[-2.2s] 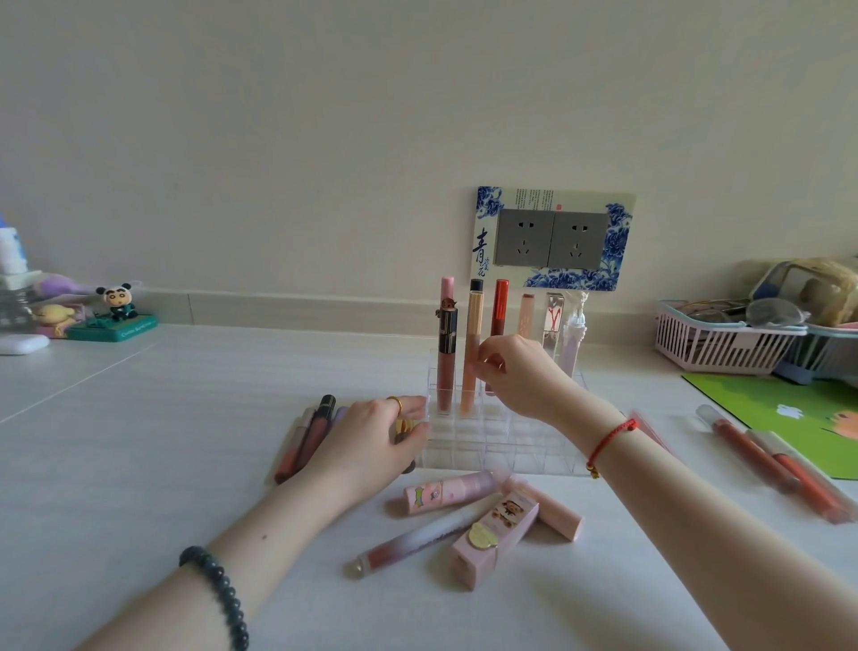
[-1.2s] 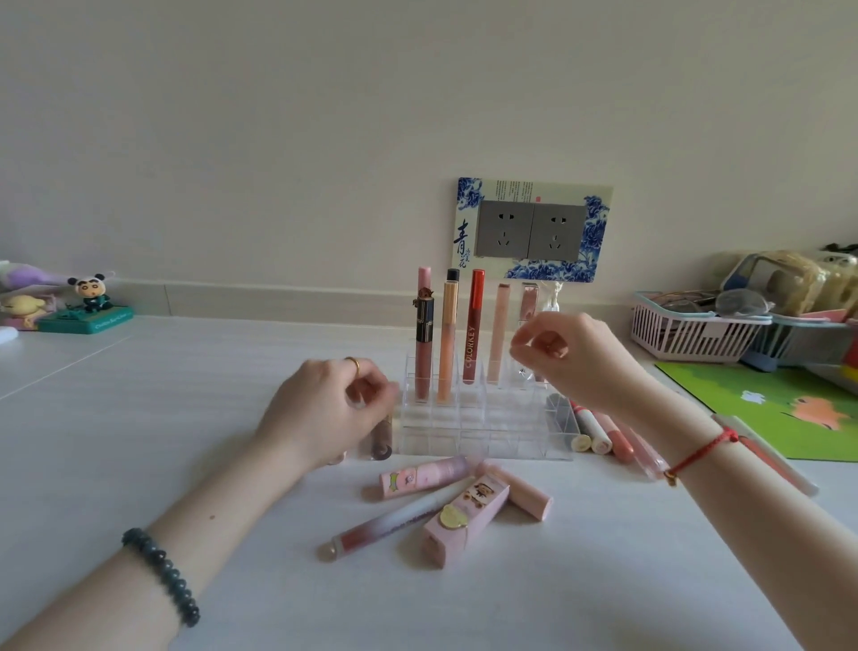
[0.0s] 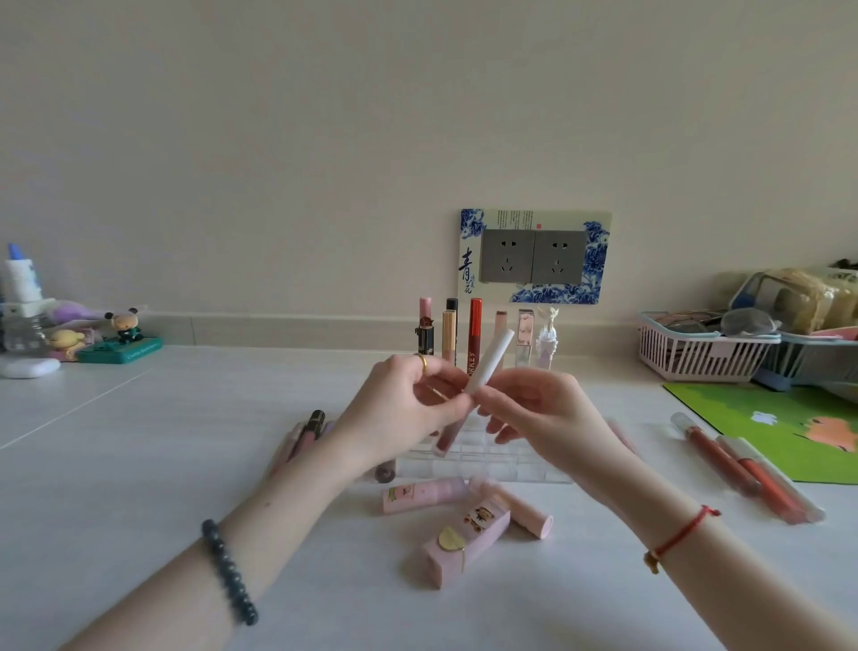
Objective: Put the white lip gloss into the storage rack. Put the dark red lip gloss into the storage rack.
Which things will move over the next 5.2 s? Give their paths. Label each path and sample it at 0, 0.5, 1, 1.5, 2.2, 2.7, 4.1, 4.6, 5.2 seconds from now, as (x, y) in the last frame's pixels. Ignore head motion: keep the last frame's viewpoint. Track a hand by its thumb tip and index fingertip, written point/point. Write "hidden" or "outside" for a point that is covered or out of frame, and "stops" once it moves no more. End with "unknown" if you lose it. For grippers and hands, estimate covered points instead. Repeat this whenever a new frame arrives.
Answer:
white-to-red gradient lip gloss: (473, 391) (485, 348) (475, 372) stops
dark red lip gloss with frosted cap: (713, 454) (713, 454) (713, 454) (713, 454) (713, 454) (713, 455) (501, 372) stops
left hand: (479, 399)/(480, 388) (453, 359)/(461, 346) (399, 367)/(412, 367) (399, 373)/(411, 376) (401, 382)/(413, 385) (410, 413)/(402, 382) (434, 440)/(407, 385) (437, 442)/(407, 386) (411, 388)/(384, 441)
right hand: (473, 395)/(468, 394) (482, 342)/(478, 338) (473, 366)/(468, 361) (471, 371)/(468, 368) (550, 335)/(550, 322) (691, 425)/(703, 425) (494, 368)/(499, 355) (492, 372)/(492, 360) (491, 373)/(495, 362)

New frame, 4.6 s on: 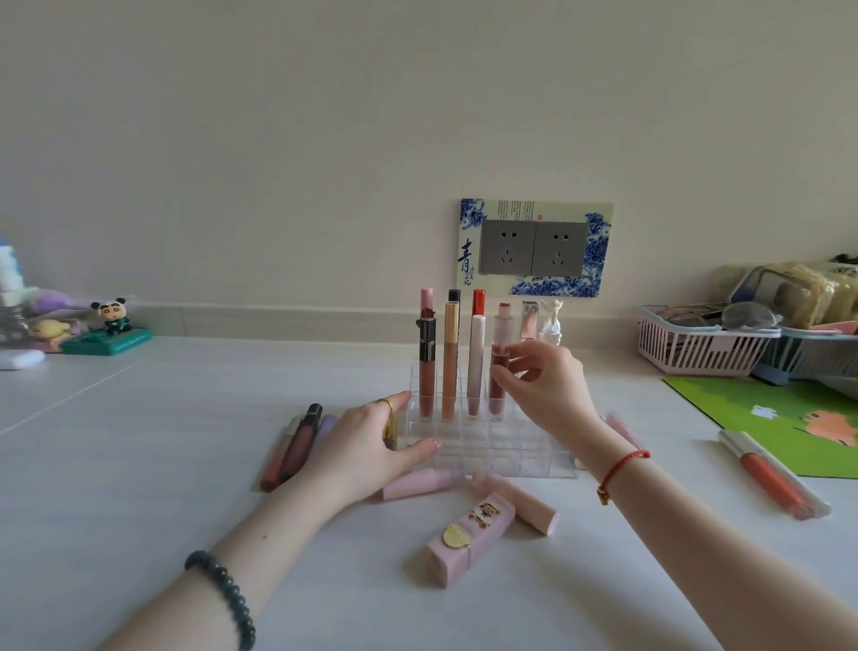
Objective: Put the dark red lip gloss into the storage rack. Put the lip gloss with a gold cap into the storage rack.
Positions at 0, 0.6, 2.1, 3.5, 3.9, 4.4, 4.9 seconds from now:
dark red lip gloss with frosted cap: (500, 366) (498, 366) (512, 354) stops
rose lip gloss with dark gold cap: (302, 442) (302, 442) (389, 351) (547, 343) (541, 368) (545, 369) (552, 371)
left hand: (439, 437)/(407, 380) (414, 382)/(385, 436) (391, 292)/(388, 299) (516, 381)/(528, 340) (510, 394)/(522, 357) (515, 396)/(525, 359) (517, 377)/(528, 351)
right hand: (495, 365)/(495, 353) (494, 367)/(498, 355) (491, 370)/(489, 351) (535, 350)/(530, 340) (528, 371)/(523, 364) (530, 373)/(524, 370) (551, 350)/(553, 346)

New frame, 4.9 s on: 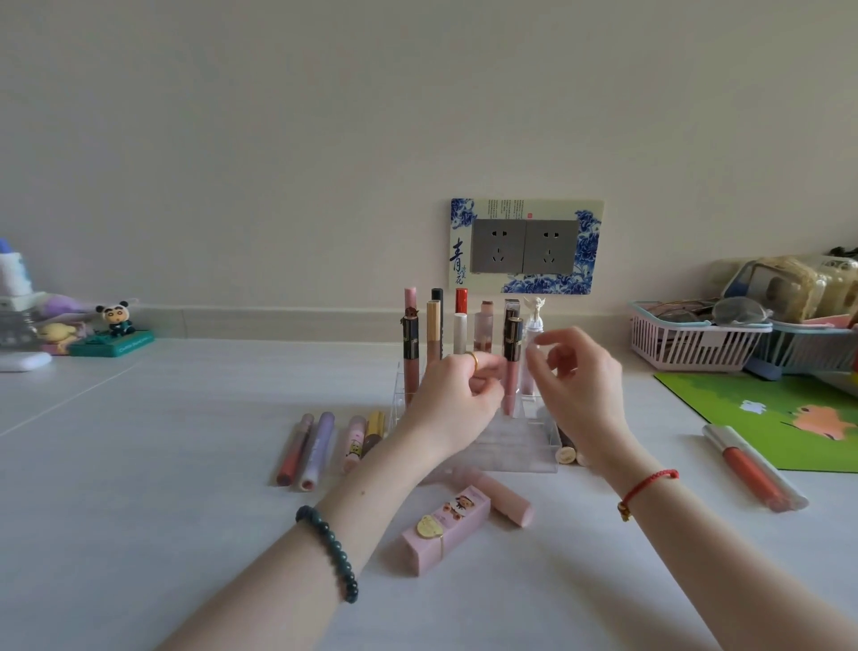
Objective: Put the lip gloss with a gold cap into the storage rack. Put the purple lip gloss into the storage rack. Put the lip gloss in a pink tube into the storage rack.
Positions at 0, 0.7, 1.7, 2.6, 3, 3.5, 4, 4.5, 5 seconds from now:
purple lip gloss: (317, 452) (318, 454) (424, 356) (539, 359) (532, 368) stops
frosted pink lip gloss tube: hidden hidden (615, 444) (615, 444) (615, 444) (615, 444) (615, 444) (615, 444) (634, 429)
left hand: (495, 373)/(507, 348) (337, 410)/(312, 418) (423, 312)/(425, 317) (416, 445)/(391, 391) (408, 450)/(394, 397) (409, 449)/(395, 396) (409, 445)/(393, 396) (401, 450)/(394, 401) (410, 445)/(394, 401)
right hand: (531, 346)/(533, 343) (499, 362)/(493, 358) (440, 378)/(437, 352) (538, 360)/(537, 350) (530, 370)/(526, 367) (530, 370)/(531, 366) (628, 344)/(625, 335) (621, 425)/(629, 424) (614, 405)/(642, 452)

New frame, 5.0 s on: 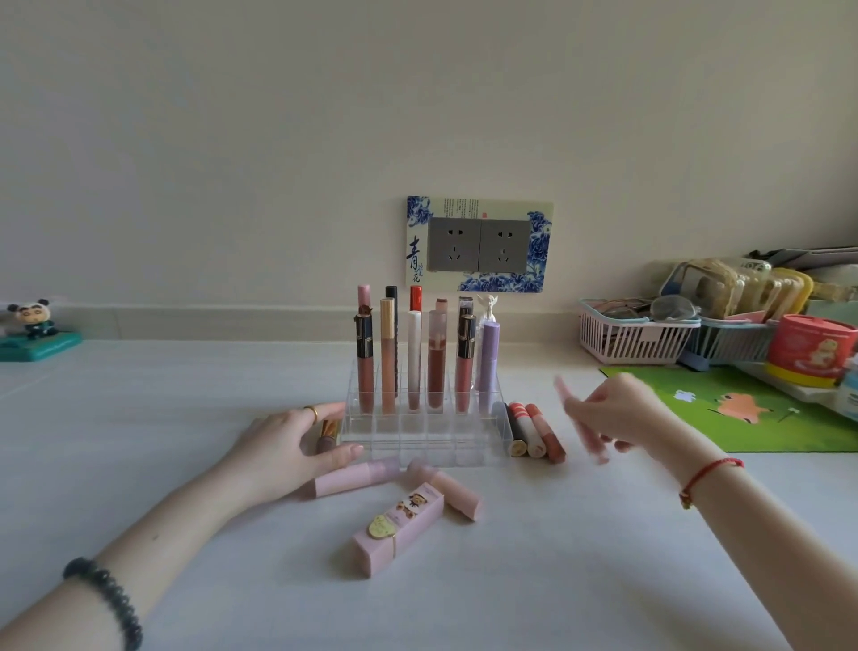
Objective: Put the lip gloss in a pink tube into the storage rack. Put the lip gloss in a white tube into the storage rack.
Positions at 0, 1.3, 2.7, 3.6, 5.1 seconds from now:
frosted pink lip gloss tube: (581, 420) (362, 378) stops
orange-red lip gloss with metallic cap: (673, 451) (673, 451) (673, 451) (628, 397) (387, 389)
left hand: (363, 445)/(349, 401) (335, 407)/(358, 386) (326, 403)/(341, 378) (320, 403)/(334, 377) (333, 410)/(340, 384)
right hand: (562, 398)/(587, 442) (355, 378)/(359, 366) (587, 362)/(588, 350) (614, 386)/(635, 424) (382, 387)/(385, 382)

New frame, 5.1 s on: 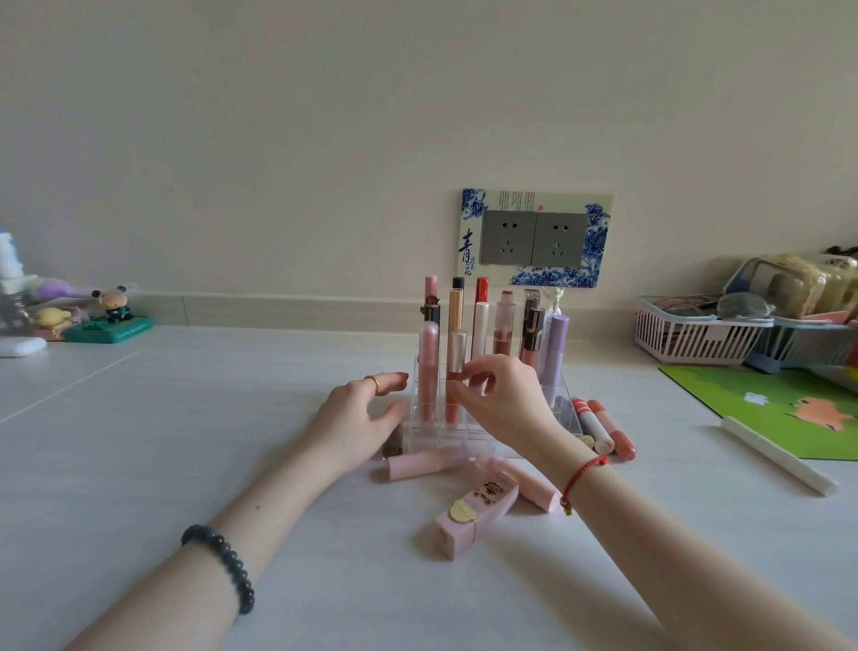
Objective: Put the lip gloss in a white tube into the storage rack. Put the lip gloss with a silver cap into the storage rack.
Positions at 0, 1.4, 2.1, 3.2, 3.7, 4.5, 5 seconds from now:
plain white lip gloss tube: (779, 455) (779, 455) (750, 380) (483, 376) (482, 383) (492, 396) (492, 396)
slim rose lip gloss with silver cap: (304, 449) (304, 449) hidden hidden hidden (308, 438) (329, 355)
left hand: (401, 397)/(405, 372) (344, 377)/(352, 356) (361, 389)/(366, 372) (373, 390)/(384, 370) (368, 383)/(373, 366) (335, 416)/(297, 440) (333, 339)/(331, 348)
right hand: (449, 377)/(450, 372) (655, 350)/(654, 344) (735, 391)/(741, 403) (472, 382)/(484, 389) (471, 385)/(484, 389) (497, 366)/(502, 361) (529, 337)/(523, 332)

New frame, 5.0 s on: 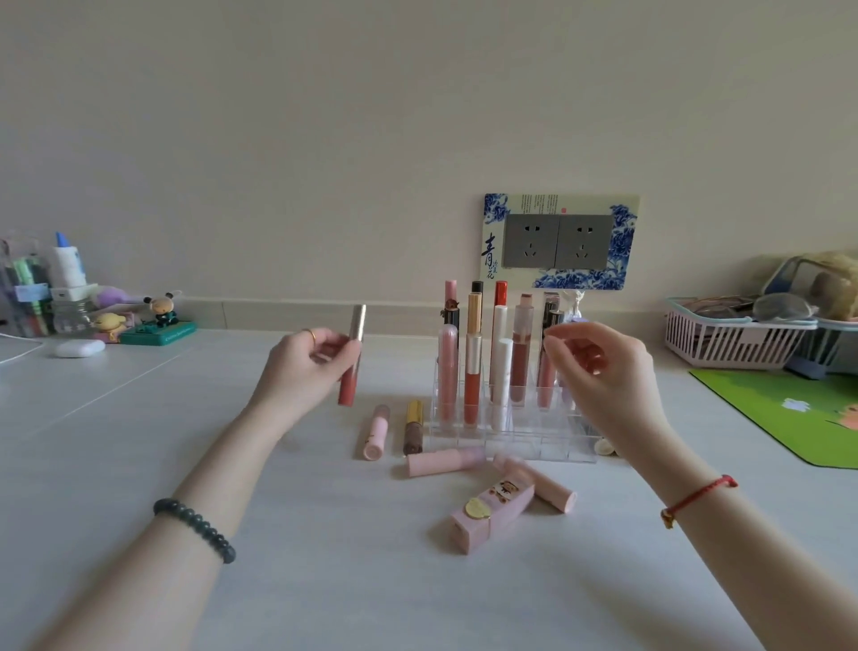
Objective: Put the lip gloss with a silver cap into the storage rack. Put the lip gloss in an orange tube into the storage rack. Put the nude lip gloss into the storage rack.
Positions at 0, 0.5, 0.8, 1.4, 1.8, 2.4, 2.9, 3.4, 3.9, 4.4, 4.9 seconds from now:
slim rose lip gloss with silver cap: (353, 356) (520, 351) (537, 348) (529, 368) (527, 381) stops
coral orange lip gloss tube: (640, 438) (640, 438) (640, 438) (640, 438) (640, 438) (639, 435) (639, 433) (648, 435) (585, 347) (558, 381) (554, 389)
left hand: (357, 341)/(356, 350) (531, 344)/(532, 339) (545, 338)/(542, 324) (520, 377)/(529, 336) (522, 388)/(518, 343) (522, 386)/(517, 346) (407, 332)/(426, 371) (386, 372)/(400, 388) (392, 385)/(404, 386) stops
right hand: (546, 339)/(539, 335) (525, 343)/(525, 333) (543, 336)/(539, 328) (534, 358)/(528, 348) (532, 370)/(525, 359) (560, 347)/(552, 337) (619, 406)/(631, 416) (620, 404)/(648, 436) (576, 343)/(580, 333) (550, 370)/(550, 366) (547, 371)/(547, 376)

